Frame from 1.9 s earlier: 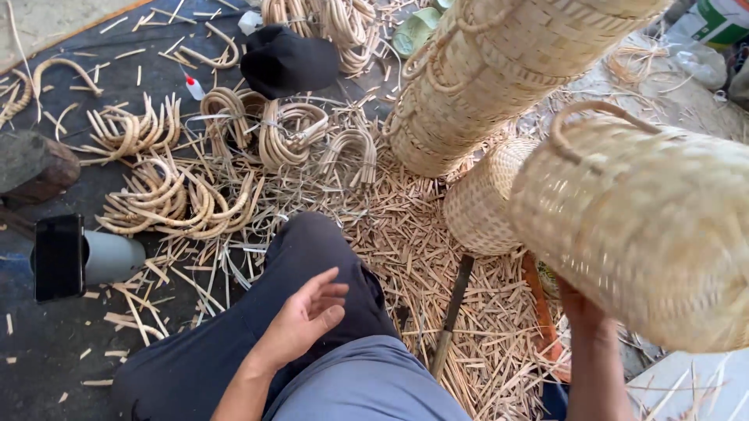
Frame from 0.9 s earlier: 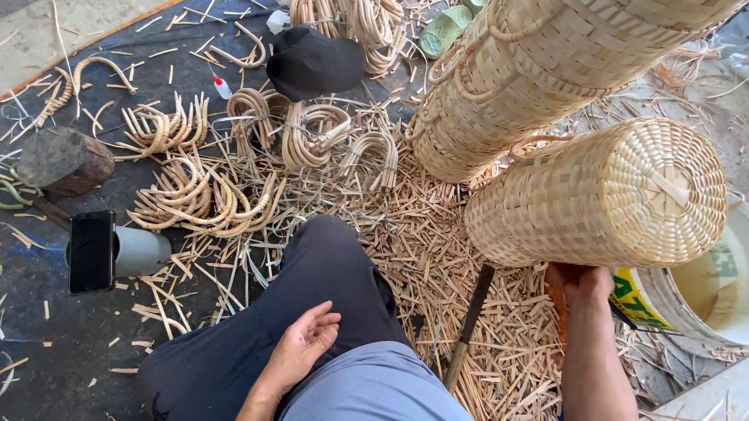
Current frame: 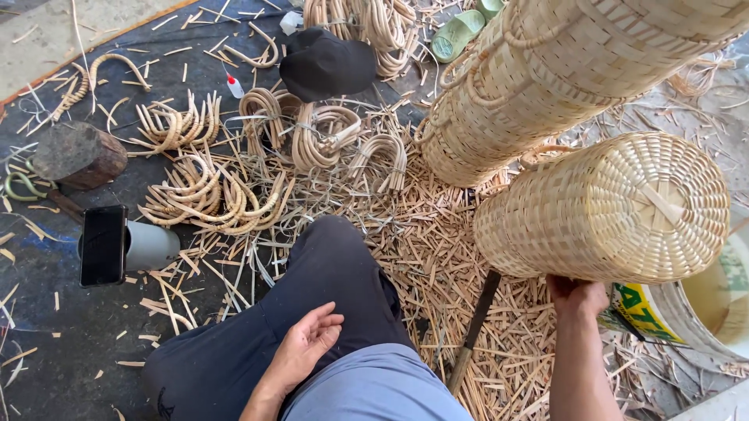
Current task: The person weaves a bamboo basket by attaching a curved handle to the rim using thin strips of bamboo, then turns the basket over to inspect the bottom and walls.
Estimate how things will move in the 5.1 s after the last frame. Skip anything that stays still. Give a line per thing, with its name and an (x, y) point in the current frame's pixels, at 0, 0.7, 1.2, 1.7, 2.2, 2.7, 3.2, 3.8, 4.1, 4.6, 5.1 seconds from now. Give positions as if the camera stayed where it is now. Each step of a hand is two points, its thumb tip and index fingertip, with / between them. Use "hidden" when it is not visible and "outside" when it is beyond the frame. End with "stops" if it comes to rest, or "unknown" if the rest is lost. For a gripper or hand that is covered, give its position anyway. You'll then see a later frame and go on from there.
woven bamboo basket with two handles: (623, 208) (622, 220) (579, 206) (591, 203) (598, 217) (585, 198) (466, 194) stops
left hand: (336, 329)/(333, 306) (334, 329)/(331, 305) (334, 331)/(331, 307) (335, 330)/(333, 306) (334, 326)/(334, 304) (324, 323)/(323, 302) (327, 324)/(318, 300) outside outside (253, 397)/(220, 393) (254, 394)/(222, 389)
right hand: (601, 264)/(584, 248) (613, 260)/(599, 254) (598, 242)/(588, 242) (591, 268)/(581, 266) (579, 284)/(559, 276) (570, 265)/(551, 265) (523, 252)/(515, 249) unknown

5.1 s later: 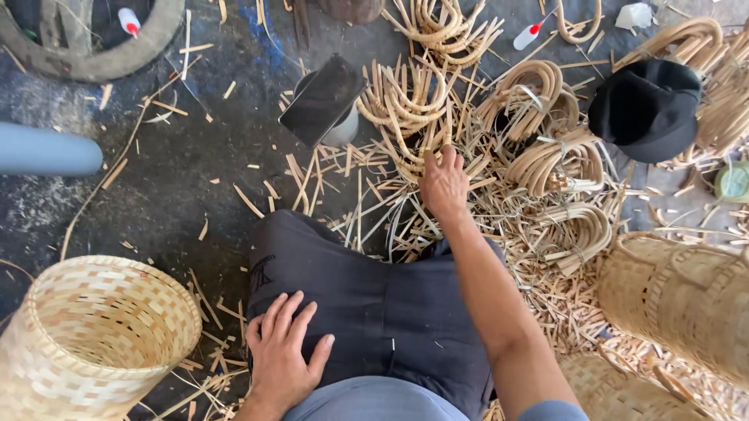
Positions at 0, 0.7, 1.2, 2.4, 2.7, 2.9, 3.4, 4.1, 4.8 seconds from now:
checkered woven bamboo basket: (94, 341) (94, 341) (52, 353) (19, 290) outside outside (136, 414) (117, 370) (138, 315)
curved wrapped bamboo handle: (431, 166) (415, 186) (349, 186) hidden hidden outside outside outside (322, 333)
left hand: (328, 339)/(312, 305) (328, 329)/(311, 296) (204, 336)/(182, 304) outside unknown
right hand: (425, 180)/(427, 157) (420, 204)/(426, 197) (350, 219)/(357, 203) unknown

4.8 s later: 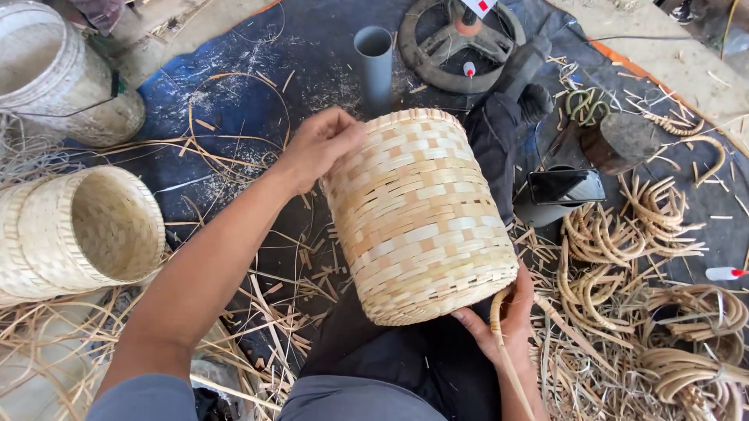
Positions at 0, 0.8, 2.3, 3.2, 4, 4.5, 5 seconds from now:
checkered woven bamboo basket: (419, 216) (441, 219) (453, 260) (454, 253) stops
curved wrapped bamboo handle: (501, 310) (685, 367) (521, 190) (529, 188) (579, 160) (575, 167) (593, 227)
left hand: (364, 131)/(361, 136) (450, 144)/(423, 139) (480, 222)/(480, 174) (484, 227)/(465, 168) (481, 235)/(464, 170) (479, 237)/(467, 171) (479, 231)/(466, 164)
right hand: (452, 310)/(514, 260) (626, 382)/(637, 375) (526, 193)/(518, 167) (535, 188)/(529, 164) (597, 156)/(606, 136) (603, 168)/(608, 145) (619, 242)/(624, 211)

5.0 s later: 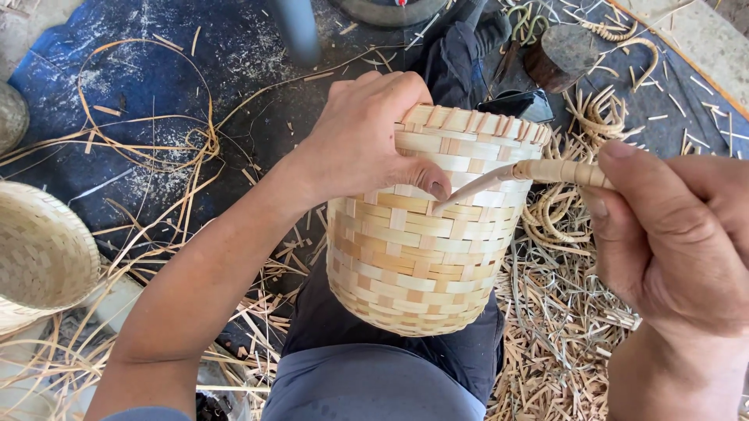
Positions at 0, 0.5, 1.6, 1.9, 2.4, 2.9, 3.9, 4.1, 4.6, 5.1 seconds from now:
checkered woven bamboo basket: (427, 222) (430, 234) (406, 224) (409, 232) (412, 236) (410, 228) (407, 229) (404, 228) (424, 236) (426, 237)
curved wrapped bamboo handle: (573, 174) (537, 140) (458, 108) (458, 125) (447, 119) (458, 112) (461, 114) (461, 114) (493, 108) (482, 117)
left hand: (447, 199)/(419, 120) (455, 202)/(435, 130) (388, 121)/(389, 113) (415, 123)/(420, 106) (419, 116)/(425, 116) (444, 102)/(441, 110) (447, 103)/(448, 112) (446, 102)/(447, 111) (460, 111)/(462, 112) (445, 98)/(455, 118)
right hand: (604, 186)/(608, 151) (543, 133)/(553, 115) (529, 192)/(506, 125) (493, 243)/(483, 109) (469, 231)/(478, 118) (474, 220)/(500, 132) (467, 219)/(501, 150) (466, 221)/(503, 149) (520, 186)/(536, 117) (501, 150)/(522, 141)

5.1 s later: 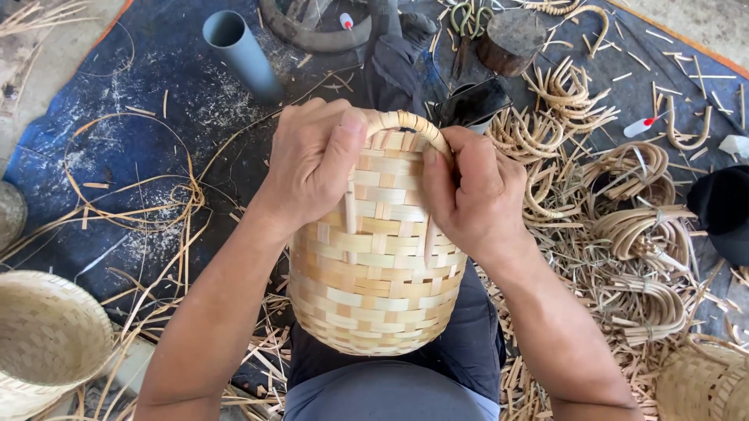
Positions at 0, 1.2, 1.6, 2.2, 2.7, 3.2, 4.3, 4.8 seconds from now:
checkered woven bamboo basket: (377, 246) (378, 247) (380, 298) (392, 279) (374, 303) (351, 307) (380, 277) (397, 283)
curved wrapped bamboo handle: (403, 124) (401, 141) (389, 161) (388, 197) (411, 245) hidden (385, 184) (375, 179)
left hand: (357, 117)/(381, 130) (364, 137)/(389, 135) (341, 158)/(342, 200) (348, 189)/(367, 191) (392, 185)/(431, 142) (413, 302)/(458, 201) (383, 186)/(383, 155) (399, 261)/(366, 218)
right hand: (431, 149)/(445, 138) (428, 167)/(445, 155) (419, 184)/(430, 172) (413, 216)/(427, 198) (439, 206)/(450, 207) (441, 210)/(453, 200) (402, 201)/(410, 180) (388, 193)/(394, 166)

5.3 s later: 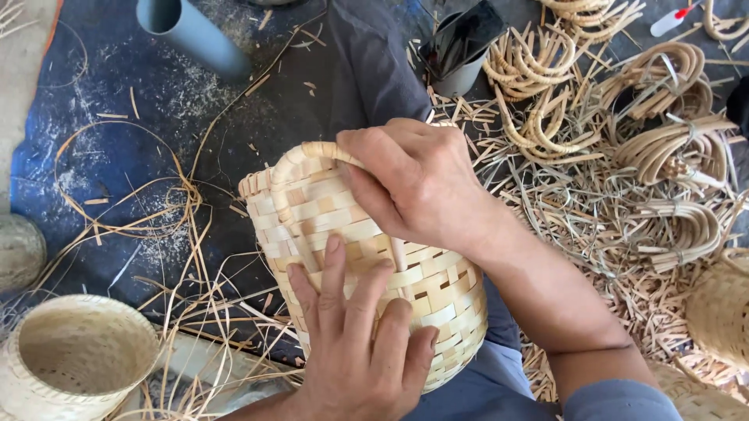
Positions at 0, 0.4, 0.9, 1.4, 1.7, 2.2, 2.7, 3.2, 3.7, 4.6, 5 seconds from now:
checkered woven bamboo basket: (369, 263) (371, 255) (362, 247) (338, 256) (412, 135) (391, 148) (385, 170) (388, 170) (384, 170) (370, 171) (380, 159)
curved wrapped bamboo handle: (318, 156) (320, 152) (338, 160) (299, 143) (318, 175) (300, 197) (319, 175) (304, 185) (303, 193) (278, 215) (300, 185)
left hand: (430, 332)/(396, 304) (432, 323)/(399, 298) (433, 315)/(403, 299) (250, 167)/(259, 138) (299, 232)/(301, 193) (324, 250)/(268, 167) (338, 284)/(323, 216) (352, 277)/(318, 258) (363, 272)/(332, 259) (296, 234)/(260, 204) (290, 182)/(277, 194)
right hand: (346, 167)/(350, 141) (346, 165)/(350, 138) (367, 174)/(379, 146) (513, 162)/(502, 112) (609, 132)/(559, 41) (507, 78)/(483, 34) (510, 64)/(451, 32) (487, 31)/(440, 39) (468, 50)/(427, 43) (478, 103)/(449, 65) (492, 97)/(465, 53)

